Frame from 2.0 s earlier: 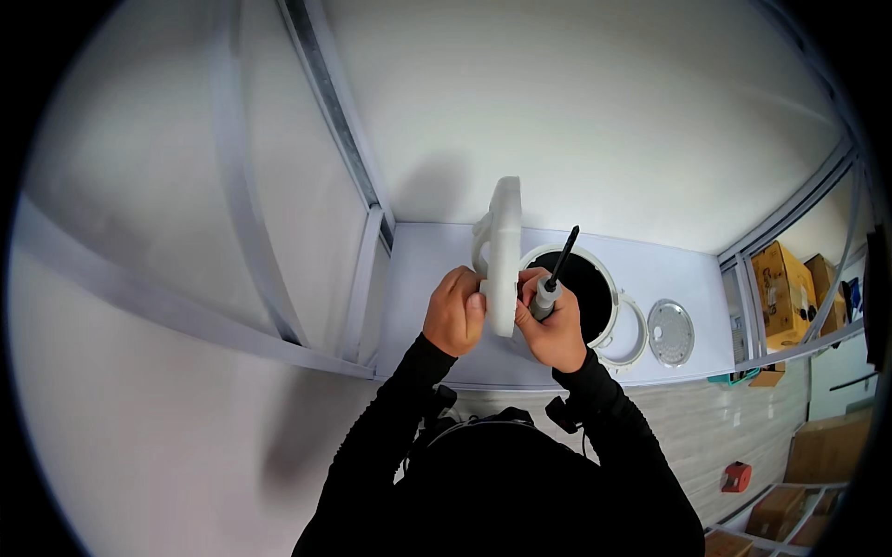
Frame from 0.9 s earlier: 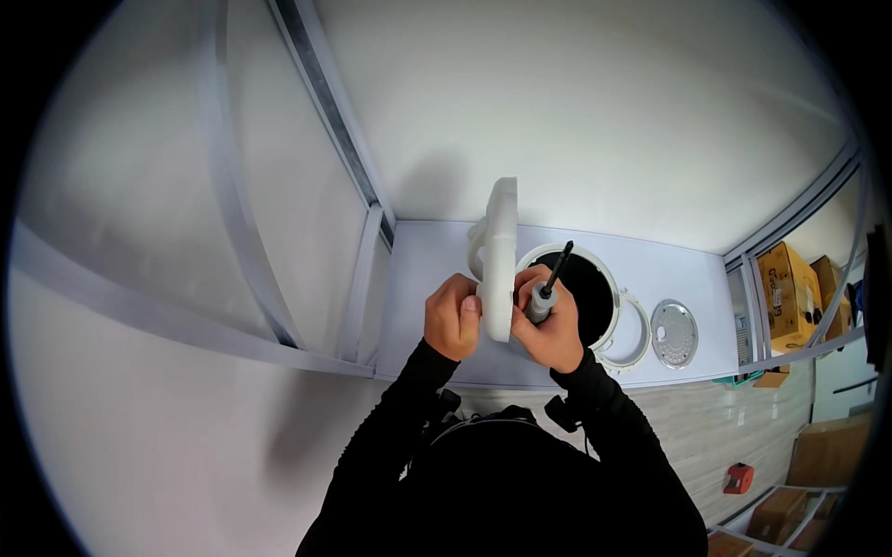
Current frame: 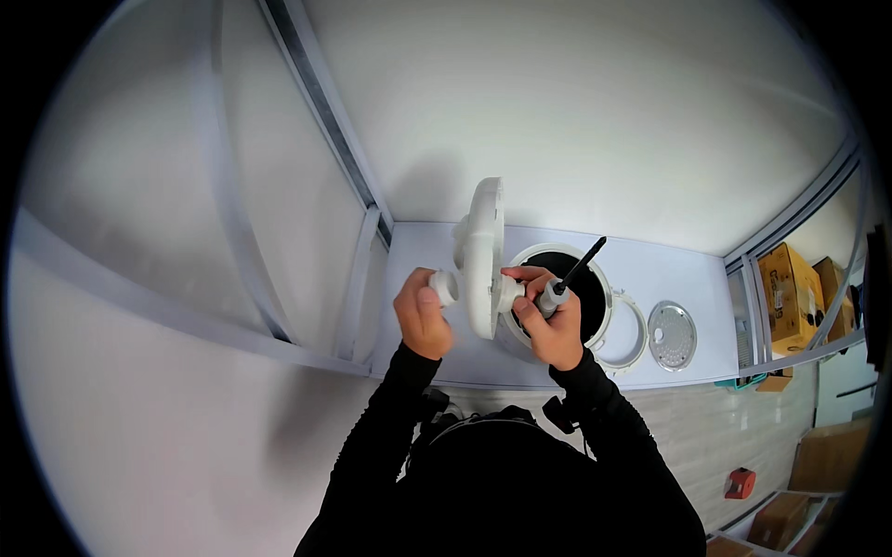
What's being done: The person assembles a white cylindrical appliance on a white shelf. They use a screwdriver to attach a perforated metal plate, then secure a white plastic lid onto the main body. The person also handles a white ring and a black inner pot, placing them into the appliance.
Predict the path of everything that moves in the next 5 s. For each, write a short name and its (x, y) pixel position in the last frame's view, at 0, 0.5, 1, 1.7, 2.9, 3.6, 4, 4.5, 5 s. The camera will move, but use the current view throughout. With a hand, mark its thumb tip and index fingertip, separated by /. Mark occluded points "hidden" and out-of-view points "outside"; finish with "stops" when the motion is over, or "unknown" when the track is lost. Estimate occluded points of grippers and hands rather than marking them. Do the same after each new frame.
gray-handled screwdriver: (557, 290) (597, 316) (584, 380) (613, 454) (735, 404) (726, 343) (719, 339) (706, 339) (706, 342)
white round valve cap: (443, 288) (494, 356) (526, 395) (551, 472) (714, 417) (707, 351) (701, 353) (688, 363) (685, 371)
light gray valve body: (509, 294) (548, 326) (547, 391) (574, 468) (723, 413) (718, 351) (707, 353) (696, 355) (696, 350)
left hand: (424, 285)/(443, 282) (493, 368)/(483, 337) (522, 412)/(526, 378) (567, 479)/(573, 458) (719, 420)/(724, 408) (711, 357)/(716, 344) (706, 357)/(707, 344) (690, 369)/(691, 356) (687, 374)/(687, 364)
right hand: (516, 304)/(528, 301) (559, 332)/(569, 327) (553, 399)/(563, 394) (569, 478)/(585, 463) (720, 419)/(726, 414) (719, 358)/(723, 352) (713, 355)/(715, 351) (700, 351)/(698, 349) (701, 352)/(702, 348)

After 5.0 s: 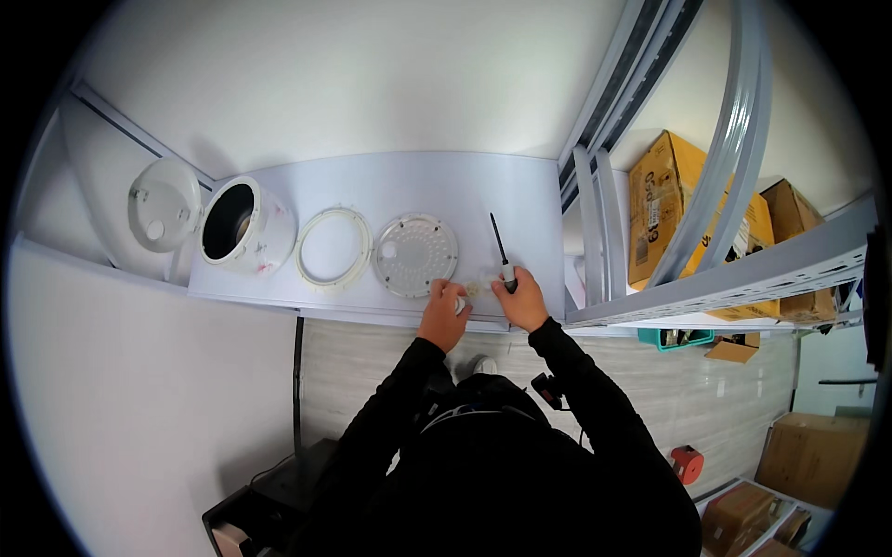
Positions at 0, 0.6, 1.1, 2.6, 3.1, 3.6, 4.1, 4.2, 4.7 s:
gray-handled screwdriver: (507, 269) (504, 268) (499, 266) (501, 261) (486, 250) (367, 268) (269, 261) (260, 257) (260, 223)
left hand: (468, 309)/(460, 295) (470, 304)/(460, 285) (473, 299)/(463, 275) (469, 296)/(468, 287) (467, 279)/(459, 269) (358, 285)/(347, 272) (250, 285)/(245, 273) (250, 279)/(244, 265) (280, 260)/(267, 239)
right hand: (494, 282)/(504, 278) (492, 283)/(505, 280) (490, 281)/(500, 271) (491, 277)/(496, 267) (488, 280)/(487, 242) (379, 296)/(369, 252) (269, 285)/(267, 265) (258, 280)/(257, 261) (257, 244)/(257, 227)

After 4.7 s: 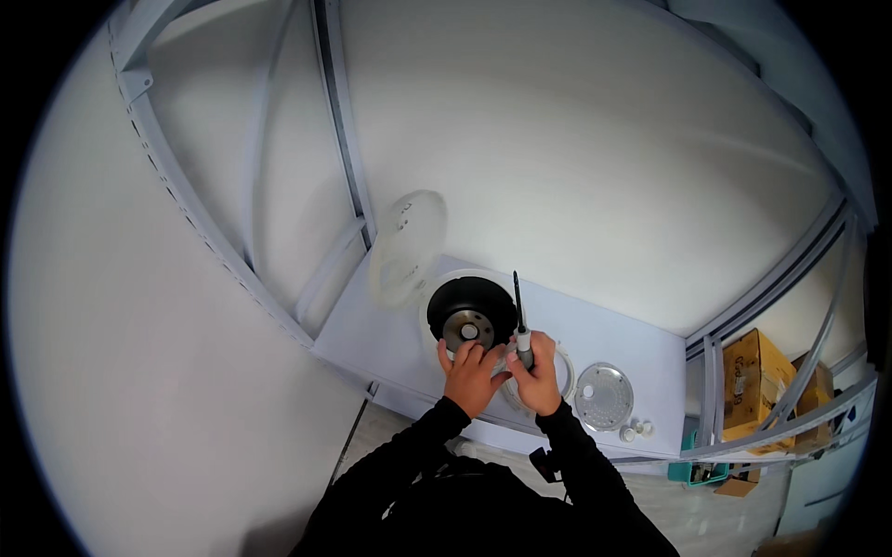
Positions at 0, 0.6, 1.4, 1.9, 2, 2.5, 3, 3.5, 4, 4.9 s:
gray-handled screwdriver: (523, 337) (477, 308) (464, 307) (461, 307) (462, 307) (461, 304) (462, 303) (462, 301) (462, 297) (466, 305)
white rice cooker with hinged lid: (470, 317) (445, 331) stops
left hand: (504, 373)/(498, 348) (435, 369)/(423, 365) (461, 322)/(462, 298) (462, 313)/(467, 309) (462, 312)/(466, 309) (460, 312)/(466, 305) (460, 312)/(468, 301) (460, 313)/(469, 299) (462, 303)/(467, 318) (464, 310)/(461, 324)
right hand: (511, 356)/(515, 339) (475, 328)/(478, 308) (455, 344)/(475, 318) (457, 339)/(472, 321) (458, 336)/(471, 320) (462, 331)/(472, 317) (464, 332)/(474, 317) (461, 332)/(472, 315) (457, 332)/(478, 314) (476, 334)/(481, 329)

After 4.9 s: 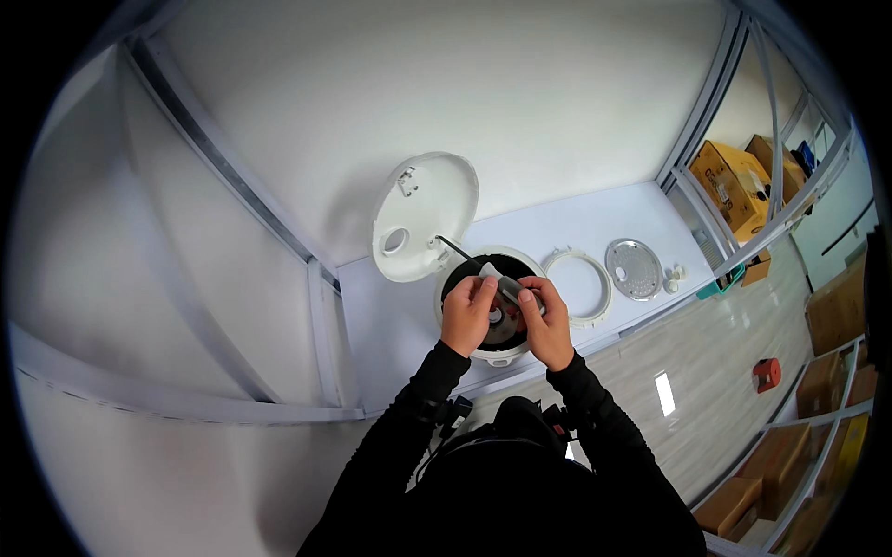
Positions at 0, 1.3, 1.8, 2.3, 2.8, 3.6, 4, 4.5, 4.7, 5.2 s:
gray-handled screwdriver: (489, 272) (492, 272) (487, 275) (490, 267) (478, 272) (484, 269) (493, 264) (507, 280) (510, 272) (493, 264)
left hand: (491, 277)/(493, 292) (495, 281)/(496, 290) (499, 278)/(494, 293) (493, 280)/(493, 279) (480, 269)/(485, 271) (480, 271)/(479, 266) (458, 265)/(449, 261) (432, 263)/(435, 258) (427, 275)/(428, 268) (458, 266)/(461, 271)
right hand: (523, 292)/(519, 284) (518, 299)/(521, 282) (508, 313)/(515, 280) (511, 299)/(518, 273) (506, 309)/(506, 280) (515, 298)/(510, 273) (522, 291)/(516, 268) (546, 292)/(534, 276) (547, 287)/(537, 270) (528, 281)/(520, 263)

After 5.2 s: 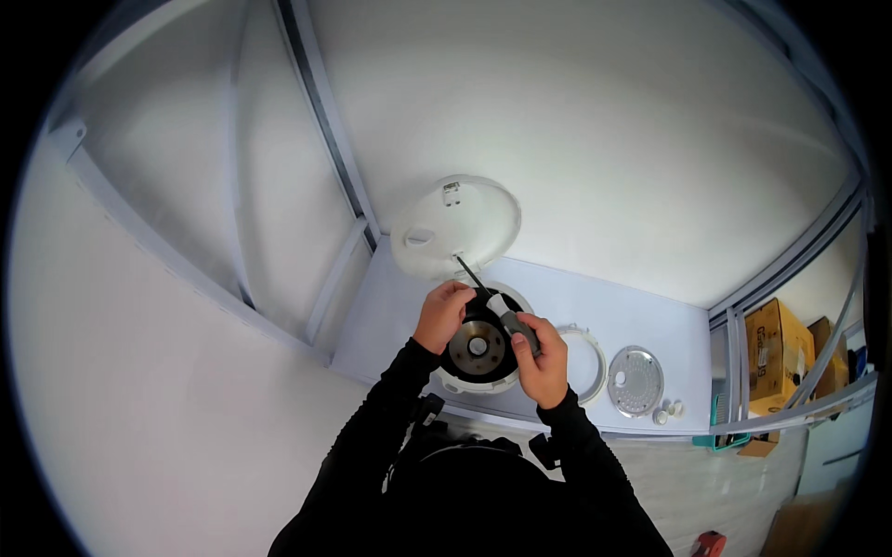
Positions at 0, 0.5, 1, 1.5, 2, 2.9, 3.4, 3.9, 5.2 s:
gray-handled screwdriver: (496, 304) (488, 306) (488, 308) (481, 308) (482, 306) (481, 310) (480, 311) (482, 310) (487, 306)
left hand: (470, 289)/(472, 294) (482, 285)/(484, 304) (481, 286)/(480, 305) (478, 286)/(477, 306) (489, 297)/(485, 316) (481, 297)/(470, 316) (484, 298)/(479, 318) stops
right hand: (518, 335)/(521, 316) (507, 340)/(512, 321) (504, 339)/(507, 323) (491, 348)/(495, 320) (494, 342)/(505, 318) (482, 348)/(507, 319) (482, 351)/(511, 318) (482, 348)/(513, 317) (490, 345)/(508, 319)

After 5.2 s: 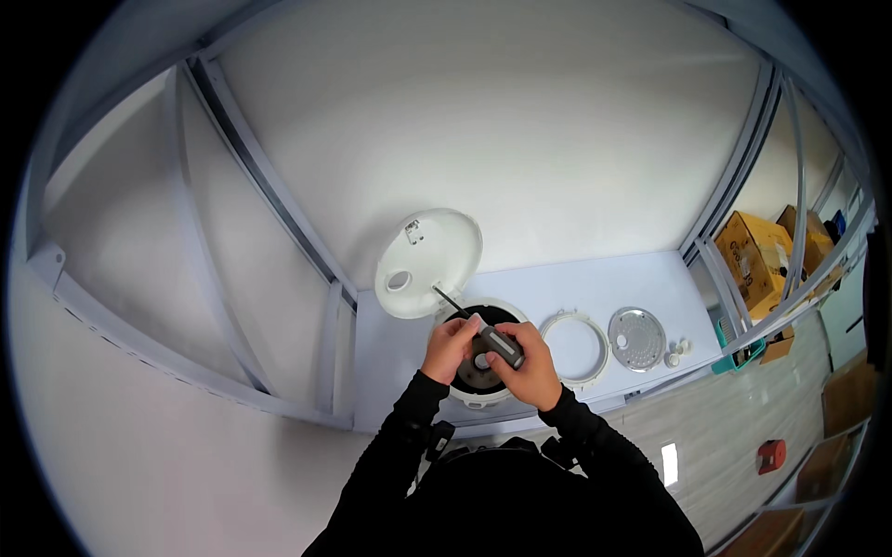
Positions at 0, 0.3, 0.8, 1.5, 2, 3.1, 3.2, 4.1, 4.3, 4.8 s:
gray-handled screwdriver: (477, 322) (477, 323) (487, 340) (489, 294) (473, 279) (468, 278) (466, 277) (466, 277) (466, 278) (473, 280)
left hand: (473, 314)/(474, 333) (466, 316)/(469, 334) (428, 300)/(445, 307) (459, 296)/(465, 309) (459, 277)/(468, 291) (465, 273)/(483, 279) (466, 273)/(483, 281) (466, 277)/(482, 288) stops
right hand: (492, 355)/(499, 327) (495, 351)/(498, 329) (513, 364)/(511, 344) (513, 328)/(518, 304) (495, 316)/(499, 288) (488, 326)/(501, 293) (486, 322)/(501, 287) (485, 324)/(503, 287) (484, 319)/(503, 284) (493, 317)/(510, 289)

